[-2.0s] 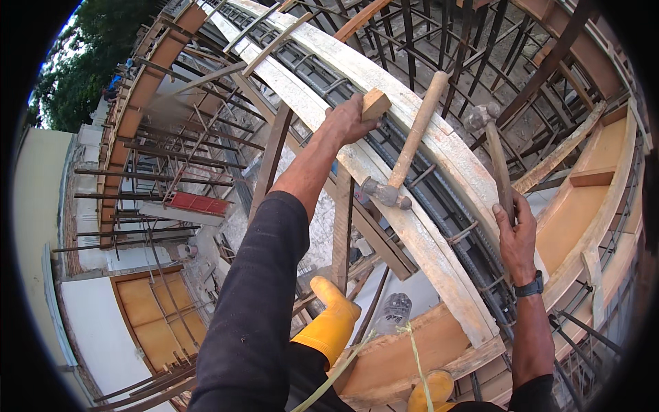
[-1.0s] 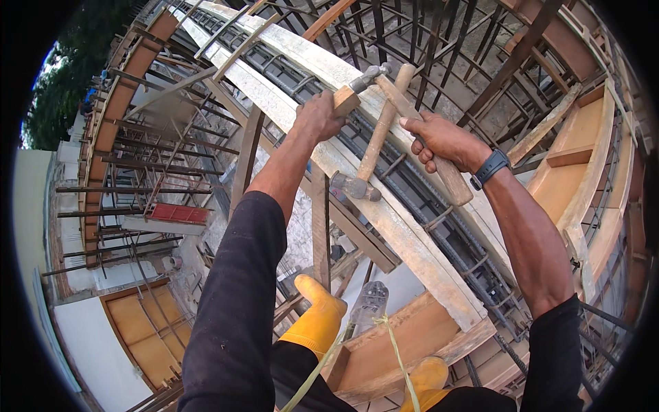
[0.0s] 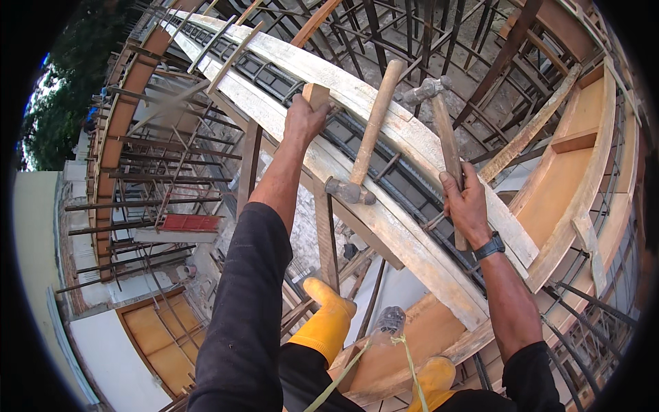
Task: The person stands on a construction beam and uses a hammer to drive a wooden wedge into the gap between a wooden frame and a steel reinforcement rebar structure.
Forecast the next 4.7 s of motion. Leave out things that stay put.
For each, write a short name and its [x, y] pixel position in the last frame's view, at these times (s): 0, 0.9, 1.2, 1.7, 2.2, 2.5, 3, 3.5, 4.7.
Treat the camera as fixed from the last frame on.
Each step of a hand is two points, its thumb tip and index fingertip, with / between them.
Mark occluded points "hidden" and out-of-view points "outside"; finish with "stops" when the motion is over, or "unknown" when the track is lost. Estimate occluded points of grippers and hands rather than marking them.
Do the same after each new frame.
ball-peen hammer with long dark wooden handle: [447, 142] [441, 140] [440, 140] [449, 142] [444, 143] [444, 142] [302, 44] [261, 31] [274, 80]
short wooden wedge block: [315, 98] [301, 95] [302, 94] [307, 94] [304, 99] [307, 102] [313, 99] [320, 97] [317, 102]
left hand: [332, 106]/[306, 104] [316, 98]/[291, 99] [316, 96]/[288, 96] [319, 99]/[289, 96] [321, 110]/[295, 109] [322, 117]/[296, 109] [328, 117]/[302, 107] [334, 117]/[311, 107] [332, 117]/[311, 114]
right hand: [442, 173]/[447, 174] [439, 173]/[440, 169] [439, 175]/[440, 170] [443, 171]/[443, 169] [440, 175]/[441, 172] [442, 176]/[444, 170] [317, 38]/[320, 25] [267, 28]/[268, 21] [264, 64]/[263, 59]

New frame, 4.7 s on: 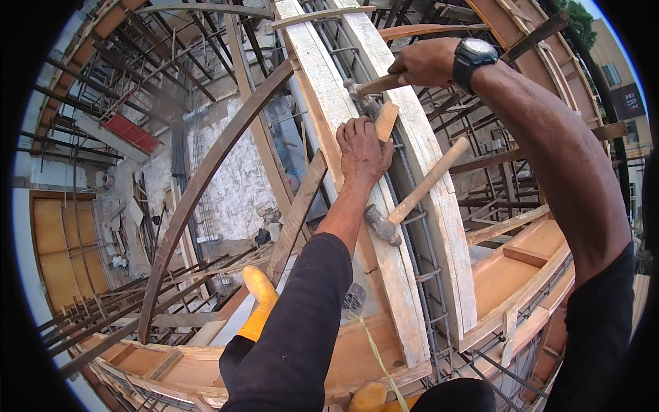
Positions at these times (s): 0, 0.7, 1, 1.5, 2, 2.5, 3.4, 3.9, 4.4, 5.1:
ball-peen hammer with long dark wooden handle: [386, 82] [367, 8] [382, 56] [377, 34] [363, 6] [426, 77] [459, 191] [442, 195] [449, 209] [494, 152]
short wooden wedge block: [386, 122] [390, 122] [393, 120] [394, 122] [392, 121] [384, 125] [376, 125] [367, 125] [373, 141] [380, 143]
left hand: [390, 144]/[373, 127] [395, 143]/[379, 125] [396, 143]/[381, 126] [397, 144]/[382, 126] [395, 144]/[380, 126] [392, 145]/[375, 128] [380, 145]/[361, 127] [372, 146]/[357, 128] [376, 158]/[364, 139] [382, 164]/[366, 141]
right hand: [396, 65]/[389, 55] [390, 19]/[384, 7] [394, 49]/[392, 43] [394, 34]/[387, 24] [383, 20]/[376, 8] [445, 105]/[453, 108] [452, 225]/[463, 220] [443, 230]/[453, 223] [442, 240]/[450, 237] [494, 185]/[498, 185]

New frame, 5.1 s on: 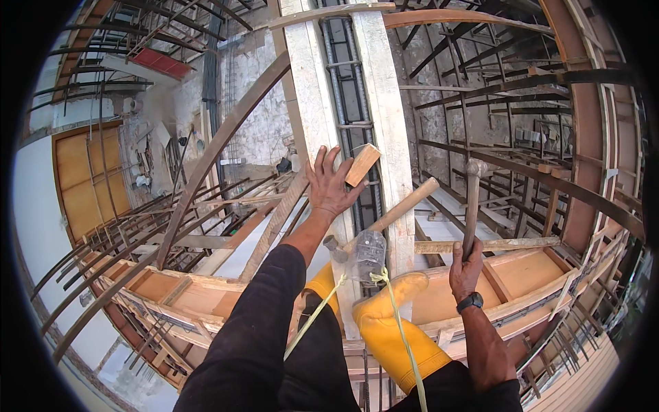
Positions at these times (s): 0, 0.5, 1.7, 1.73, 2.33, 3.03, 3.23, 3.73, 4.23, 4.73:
ball-peen hammer with long dark wooden handle: [472, 208] [406, 152] [350, 16] [349, 16] [394, 134] [348, 39] [400, 133] [399, 224] [367, 246] [359, 222]
left hand: [358, 185]/[348, 162] [372, 181]/[352, 157] [373, 183]/[339, 157] [372, 183]/[338, 158] [377, 184]/[347, 161] [376, 185]/[342, 160] [378, 187]/[345, 160] [367, 170]/[326, 132] [363, 166]/[340, 111] [362, 159]/[334, 107]
right hand: [453, 242]/[461, 240] [419, 171]/[428, 173] [356, 52]/[379, 55] [361, 56]/[383, 58] [401, 121]/[420, 120] [370, 62]/[393, 65] [402, 120]/[419, 111] [389, 248]/[387, 255] [338, 254]/[334, 255] [347, 258]/[358, 252]

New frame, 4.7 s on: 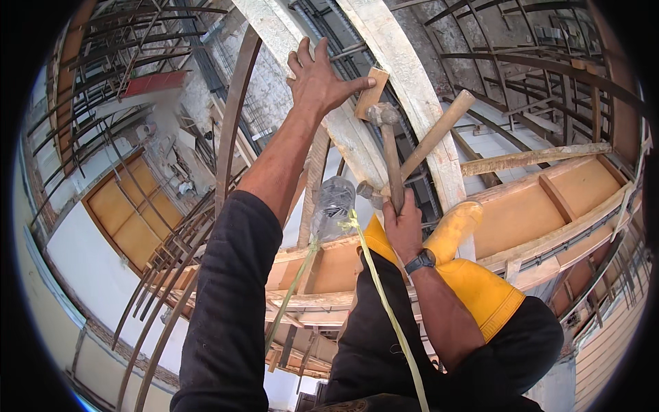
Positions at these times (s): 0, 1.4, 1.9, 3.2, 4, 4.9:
ball-peen hammer with long dark wooden handle: [392, 160] [376, 28] outside outside [339, 9] [318, 4]
left hand: [373, 88]/[321, 45] [386, 120]/[318, 89] [391, 122]/[323, 90] [390, 122]/[323, 90] [387, 118]/[320, 89] [393, 120]/[325, 87]
right hand: [389, 204]/[400, 194] [411, 49]/[423, 34] outside [341, 7]/outside [392, 35]/[364, 6] [343, 0]/outside

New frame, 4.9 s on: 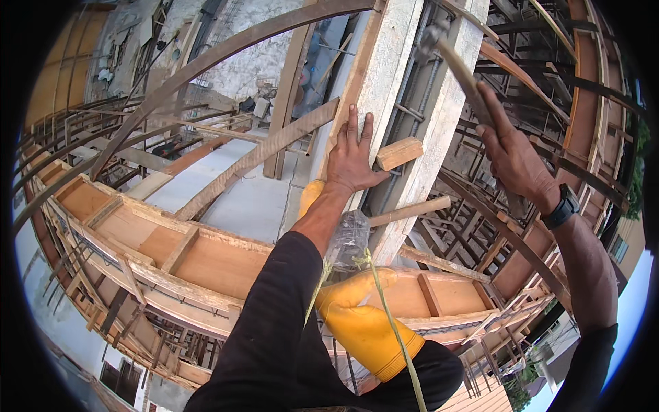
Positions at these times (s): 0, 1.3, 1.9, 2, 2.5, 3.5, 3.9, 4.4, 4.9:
ball-peen hammer with long dark wooden handle: [470, 91] [491, 92] [468, 279] [470, 284] [466, 297] [445, 296] [440, 295] [442, 294] [434, 296]
short wooden wedge block: [398, 152] [398, 152] [400, 145] [400, 144] [394, 142] [402, 158] [401, 165] [398, 173] [397, 177]
left hand: [383, 175]/[366, 112] [380, 173]/[371, 114] [392, 154]/[388, 137] [389, 152]/[383, 134] [387, 150]/[378, 131] [387, 172]/[396, 150] [382, 169]/[398, 150] [376, 176]/[396, 160] [379, 182]/[392, 164]
right hand: [490, 115]/[490, 81] [499, 134]/[498, 113] [451, 315]/[448, 301] [453, 323]/[450, 305] [452, 335]/[450, 313] [431, 333]/[430, 315] [423, 332]/[421, 317] [426, 331]/[421, 319] [419, 329]/[414, 317]

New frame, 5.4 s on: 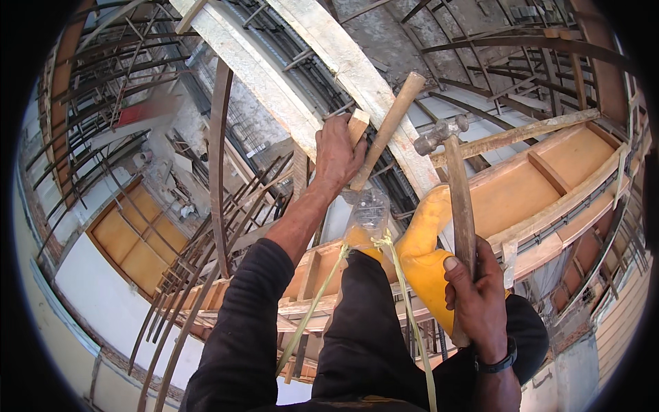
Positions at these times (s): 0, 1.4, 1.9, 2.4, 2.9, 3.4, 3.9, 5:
ball-peen hammer with long dark wooden handle: [461, 208] [457, 200] [451, 205] [456, 199] [463, 200] [463, 197] [542, 205] [510, 260]
ball-peen hammer with pale wooden handle: [381, 139] [381, 139] [381, 139] [381, 139] [384, 128] [274, 14] [316, 20] [317, 88]
short wooden wedge block: [356, 128] [355, 126] [355, 124] [350, 132] [385, 154] [295, 39] [290, 64] [285, 116]
left hand: [363, 140]/[350, 115] [364, 138]/[346, 126] [365, 140]/[346, 128] [361, 144]/[341, 132] [392, 173]/[384, 141] [302, 58]/[291, 29] [303, 69]/[292, 48] [292, 121]/[277, 85]
right hand: [449, 258]/[457, 240] [448, 255]/[460, 232] [444, 256]/[459, 232] [447, 256]/[461, 232] [453, 253]/[464, 230] [455, 256]/[463, 233] [541, 283]/[554, 249] [493, 266]/[498, 271]

